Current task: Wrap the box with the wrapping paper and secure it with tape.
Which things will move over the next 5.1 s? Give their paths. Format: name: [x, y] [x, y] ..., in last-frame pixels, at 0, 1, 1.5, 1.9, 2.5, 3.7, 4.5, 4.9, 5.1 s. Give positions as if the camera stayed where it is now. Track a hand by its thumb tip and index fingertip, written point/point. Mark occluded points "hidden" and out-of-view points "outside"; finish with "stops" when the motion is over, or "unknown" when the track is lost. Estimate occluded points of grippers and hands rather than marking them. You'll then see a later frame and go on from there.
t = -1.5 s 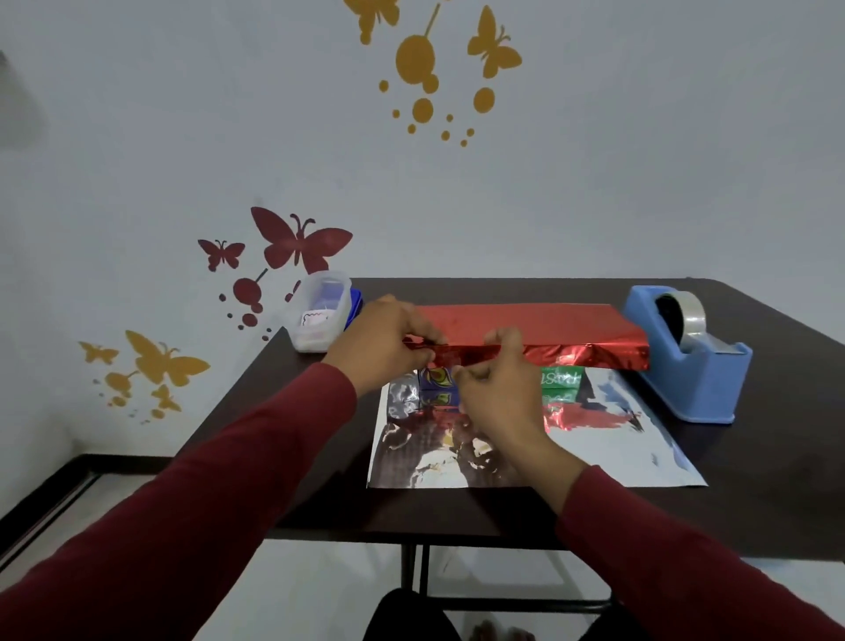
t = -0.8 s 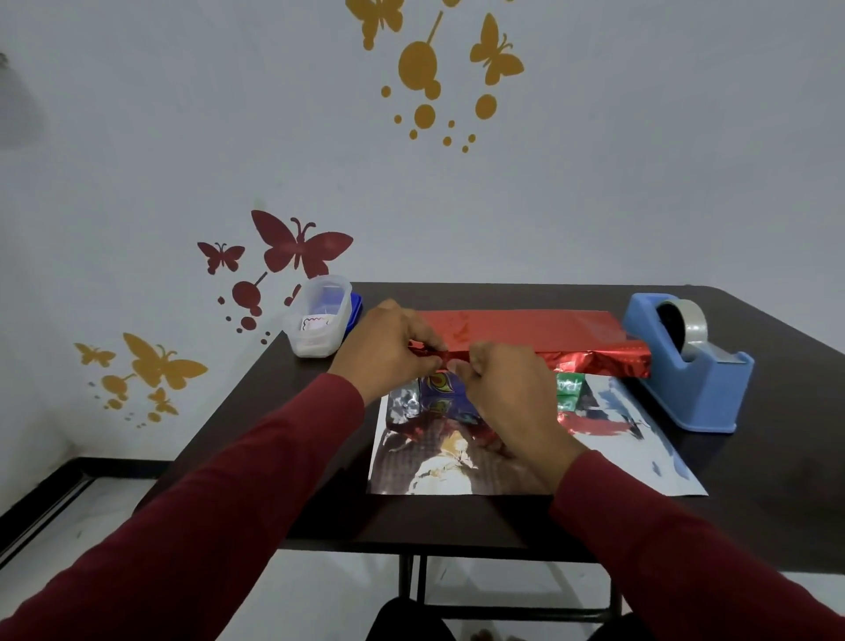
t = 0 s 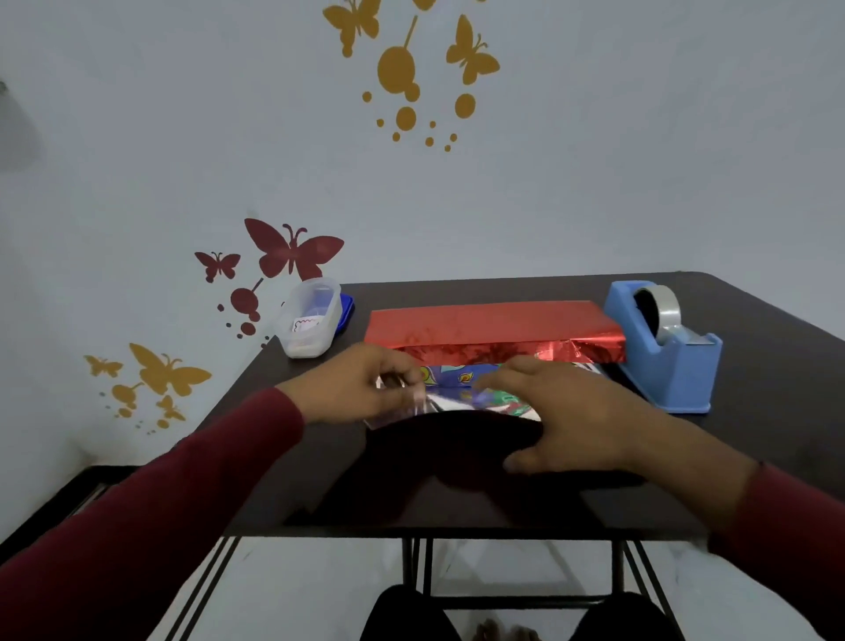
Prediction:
box in shiny red wrapping paper: [495, 350] [490, 343] [495, 343] [469, 358] [483, 355] [492, 352] [493, 351] [501, 352] [495, 352]
left hand: [419, 395]/[418, 398] [424, 317]/[411, 318] [409, 299]/[397, 305] [454, 321]/[478, 314] [471, 336]/[471, 330] [476, 367]/[471, 328] [521, 361]/[500, 313] [522, 360]/[503, 339] [519, 359]/[502, 336]
right hand: [506, 459]/[472, 383] [563, 278]/[538, 278] [495, 313]/[473, 314] [496, 367]/[494, 358] [480, 369]/[497, 339] [536, 373]/[521, 321] [550, 380]/[542, 304] [578, 372]/[583, 314] [669, 315]/[662, 313]

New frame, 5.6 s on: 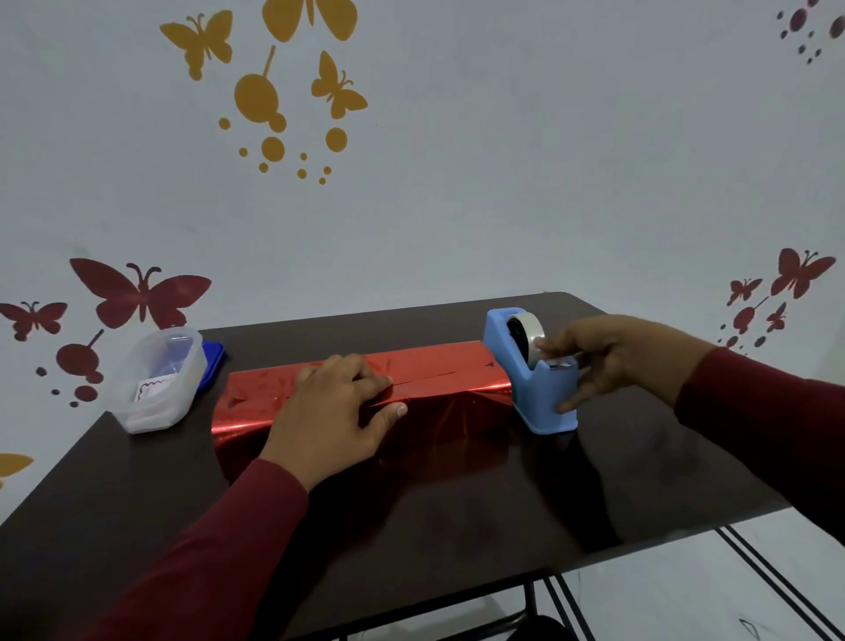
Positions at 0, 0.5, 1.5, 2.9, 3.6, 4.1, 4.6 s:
strip of clear tape: hidden [550, 337] [556, 387] [396, 373] stops
left hand: [402, 403]/[387, 380] [401, 404]/[387, 380] [403, 405]/[388, 380] [394, 399]/[366, 330] [381, 378]/[372, 342] [370, 363]/[373, 375] [367, 365]/[366, 383]
right hand: [530, 356]/[539, 370] [549, 328]/[540, 330] [557, 384]/[567, 413] [387, 371]/[397, 372] [396, 369]/[402, 370] stops

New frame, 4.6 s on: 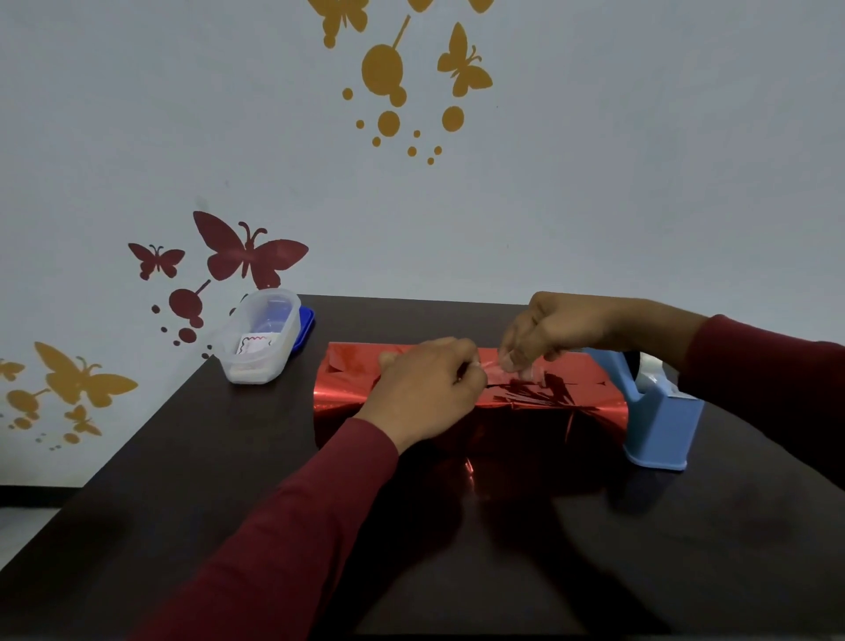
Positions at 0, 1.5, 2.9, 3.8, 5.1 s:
box in shiny red wrapping paper: [471, 400] [466, 397] [473, 399] [490, 404] [513, 390]
strip of clear tape: [499, 369] [493, 379] [500, 392] [508, 390] hidden
left hand: [473, 359]/[467, 378] [444, 364]/[464, 339] [475, 380]/[478, 389] [474, 381]/[483, 380] [668, 416]/[667, 332]
right hand: [507, 366]/[514, 376] [492, 376]/[500, 374] [505, 390]/[546, 386] [526, 383]/[558, 373] [652, 370]/[660, 390]

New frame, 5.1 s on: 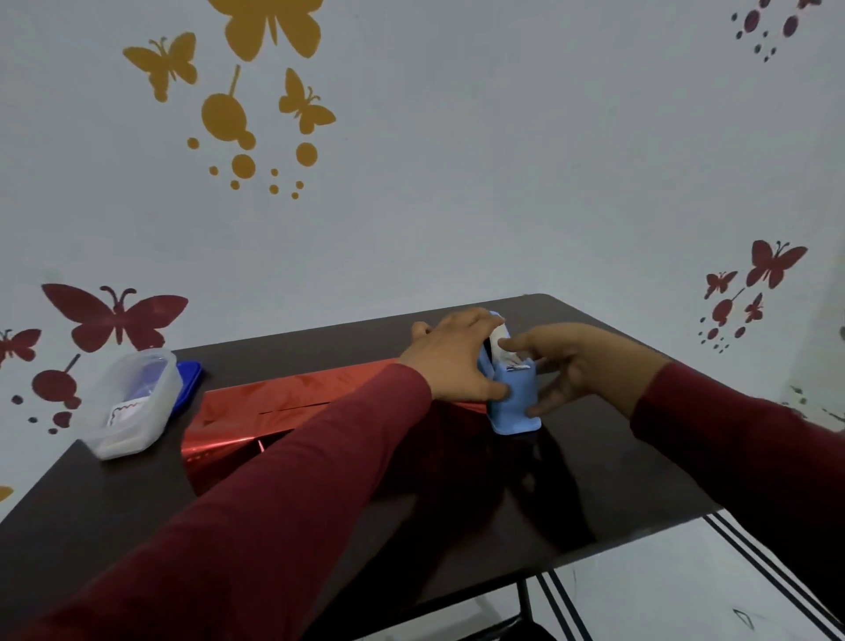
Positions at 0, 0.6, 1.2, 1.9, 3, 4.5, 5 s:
strip of clear tape: hidden [525, 365] [523, 403] [478, 363] [305, 400] [297, 404] [311, 403]
left hand: [509, 388]/[502, 317] [498, 421]/[499, 317] [484, 420]/[498, 322] [460, 351]/[462, 336] [278, 401]/[260, 406] [247, 392]/[256, 387] [282, 403]/[274, 369]
right hand: [496, 351]/[507, 367] [526, 371]/[527, 372] [520, 399]/[545, 428] [496, 379]/[495, 398] [324, 399]/[338, 393] [332, 390]/[331, 387] [327, 423]/[333, 392]

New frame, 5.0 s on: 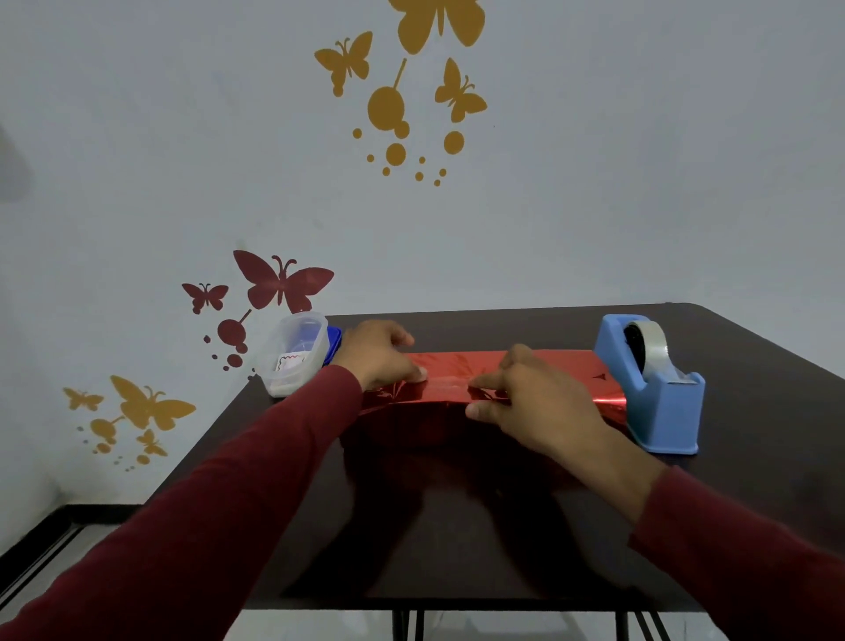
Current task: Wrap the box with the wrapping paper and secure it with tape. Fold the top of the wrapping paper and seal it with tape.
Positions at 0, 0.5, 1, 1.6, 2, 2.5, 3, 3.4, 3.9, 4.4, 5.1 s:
box in shiny red wrapping paper: [482, 394] [464, 416] [464, 312] [454, 305] [455, 311] [457, 303] stops
strip of clear tape: hidden hidden hidden hidden hidden hidden hidden hidden [676, 384] [710, 366] [549, 245]
left hand: [419, 376]/[412, 343] [417, 367]/[418, 378] [370, 244]/[409, 296] [385, 245]/[413, 288] [388, 256]/[410, 287] [564, 318]/[572, 307] [679, 422]/[659, 314] [661, 429]/[668, 316] [638, 443]/[681, 326] [646, 366]/[688, 320] [538, 239]/[534, 249]
right hand: [464, 402]/[469, 373] [512, 387]/[499, 365] [555, 242]/[511, 293] [508, 241]/[478, 279] [513, 254]/[493, 286] [615, 318]/[607, 332] [662, 374]/[669, 385] [666, 354]/[671, 367] [678, 392]/[669, 385] [716, 367]/[705, 370] [570, 255]/[572, 212]

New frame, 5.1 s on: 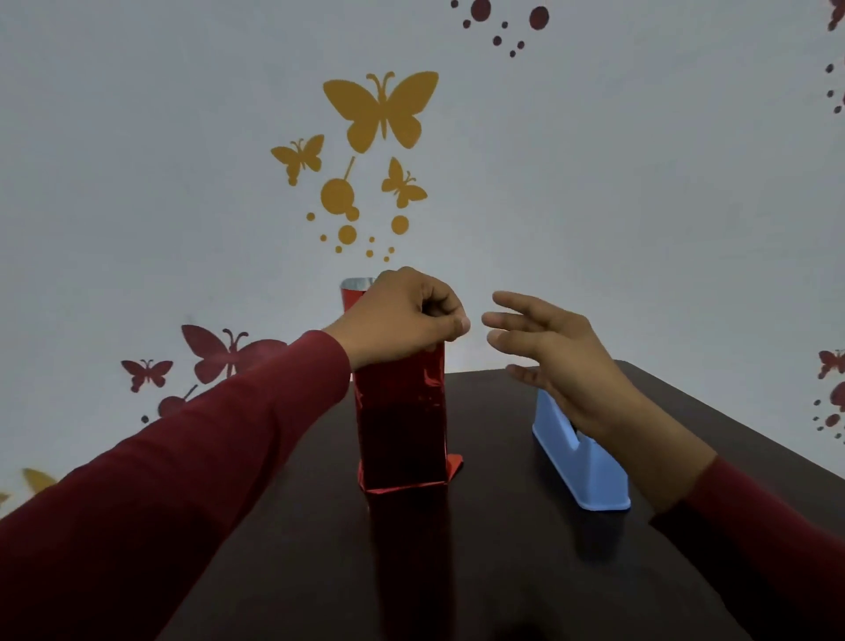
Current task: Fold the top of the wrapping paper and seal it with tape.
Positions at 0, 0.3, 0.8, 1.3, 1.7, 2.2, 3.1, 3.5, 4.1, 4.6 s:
strip of clear tape: [474, 326] [424, 322] [445, 266] [451, 235] [452, 272] [462, 267] [355, 291] [399, 303] stops
left hand: [464, 322]/[462, 329] [413, 302]/[411, 311] [396, 323]/[391, 276] [310, 253]/[320, 249] [363, 320]/[372, 321] [396, 327]/[396, 330] [404, 350]/[398, 323] [404, 355]/[400, 323] [407, 328]/[405, 324] [417, 339]/[409, 321]
right hand: [491, 334]/[491, 297] [430, 316]/[434, 281] [444, 271]/[461, 258] [453, 239]/[467, 229] [452, 284]/[456, 277] [458, 276]/[465, 270] [354, 292]/[361, 269] [400, 311]/[405, 284] [405, 307]/[408, 280] [410, 318]/[411, 283]

